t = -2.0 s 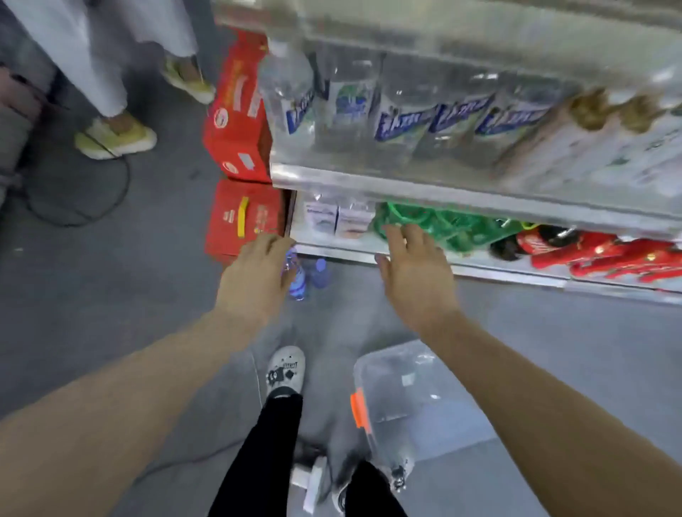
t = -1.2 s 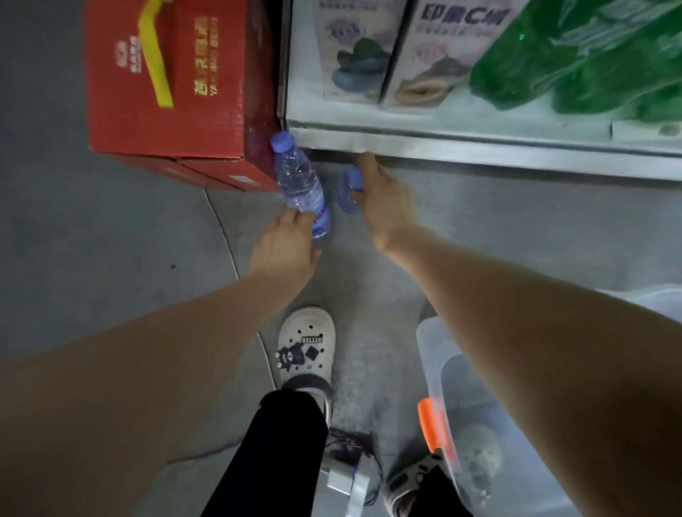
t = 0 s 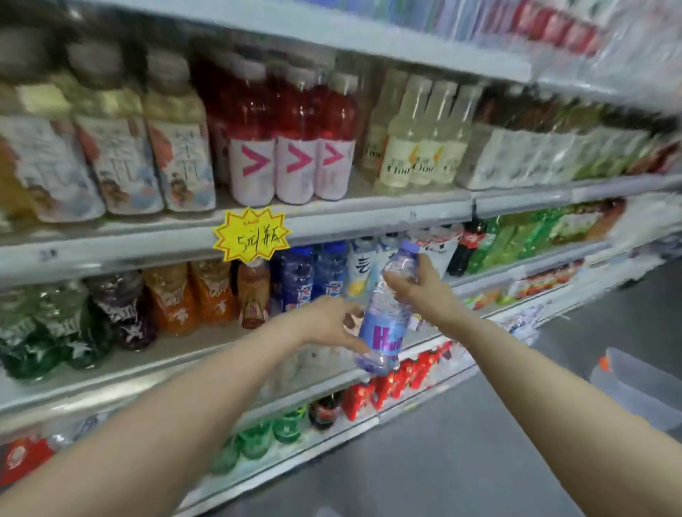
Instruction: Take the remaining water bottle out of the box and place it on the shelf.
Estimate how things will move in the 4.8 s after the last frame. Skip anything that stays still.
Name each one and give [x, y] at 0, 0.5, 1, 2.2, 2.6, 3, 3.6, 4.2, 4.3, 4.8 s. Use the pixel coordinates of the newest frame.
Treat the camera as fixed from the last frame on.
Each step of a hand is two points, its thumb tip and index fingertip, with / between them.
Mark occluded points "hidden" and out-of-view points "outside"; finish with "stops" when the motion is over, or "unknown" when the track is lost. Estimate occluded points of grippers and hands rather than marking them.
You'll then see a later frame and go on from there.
blue-capped Huiliyuan water bottle: [389, 309] [535, 22] outside outside stops
left hand: [372, 353]/[363, 326] [434, 19]/outside [386, 8]/outside outside [394, 8]/outside [268, 160]/[260, 101] [84, 495]/[77, 457] outside outside outside
right hand: [381, 272]/[396, 265] outside outside outside [438, 16]/outside [363, 143]/[345, 99] [186, 447]/[180, 419] outside outside outside

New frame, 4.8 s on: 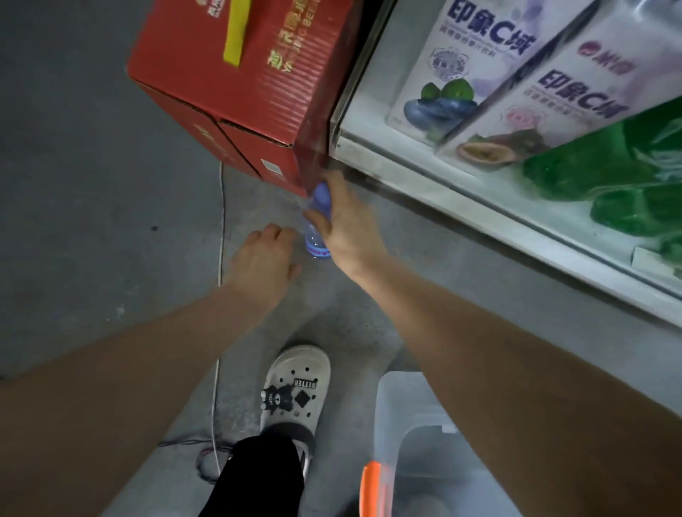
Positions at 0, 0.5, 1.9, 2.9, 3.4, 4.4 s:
blue-capped Huiliyuan water bottle: [319, 221] [558, 384] hidden hidden hidden hidden
left hand: [294, 266]/[289, 237] [425, 458]/[404, 336] unknown
right hand: [308, 213]/[319, 190] [637, 340]/[674, 343] unknown

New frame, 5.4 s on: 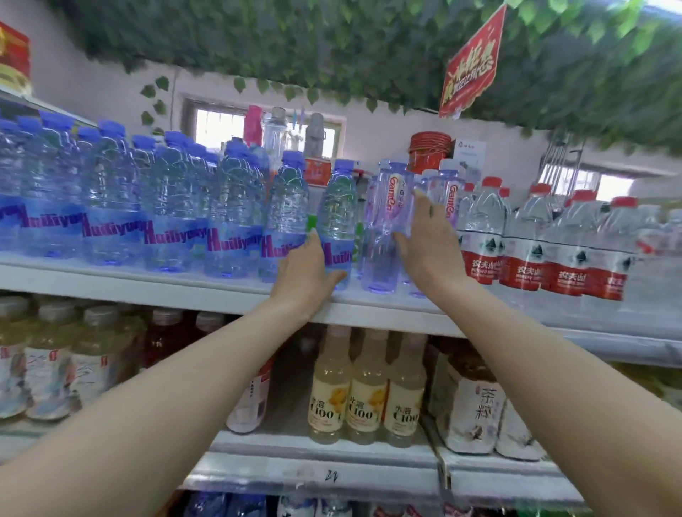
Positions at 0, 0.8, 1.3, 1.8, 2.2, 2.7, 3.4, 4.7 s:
left hand: [343, 269]/[309, 226] [349, 274]/[319, 236] [402, 280]/[366, 267] [397, 278]/[368, 264] [480, 272]/[475, 229] [494, 283]/[461, 257] [563, 266]/[566, 221] [616, 294]/[605, 255]
right hand: [400, 232]/[415, 190] [406, 236]/[418, 198] [430, 202]/[472, 163] [435, 203]/[470, 167] [553, 216]/[571, 188] [520, 237]/[559, 196] [627, 220]/[639, 198] [657, 286]/[657, 254]

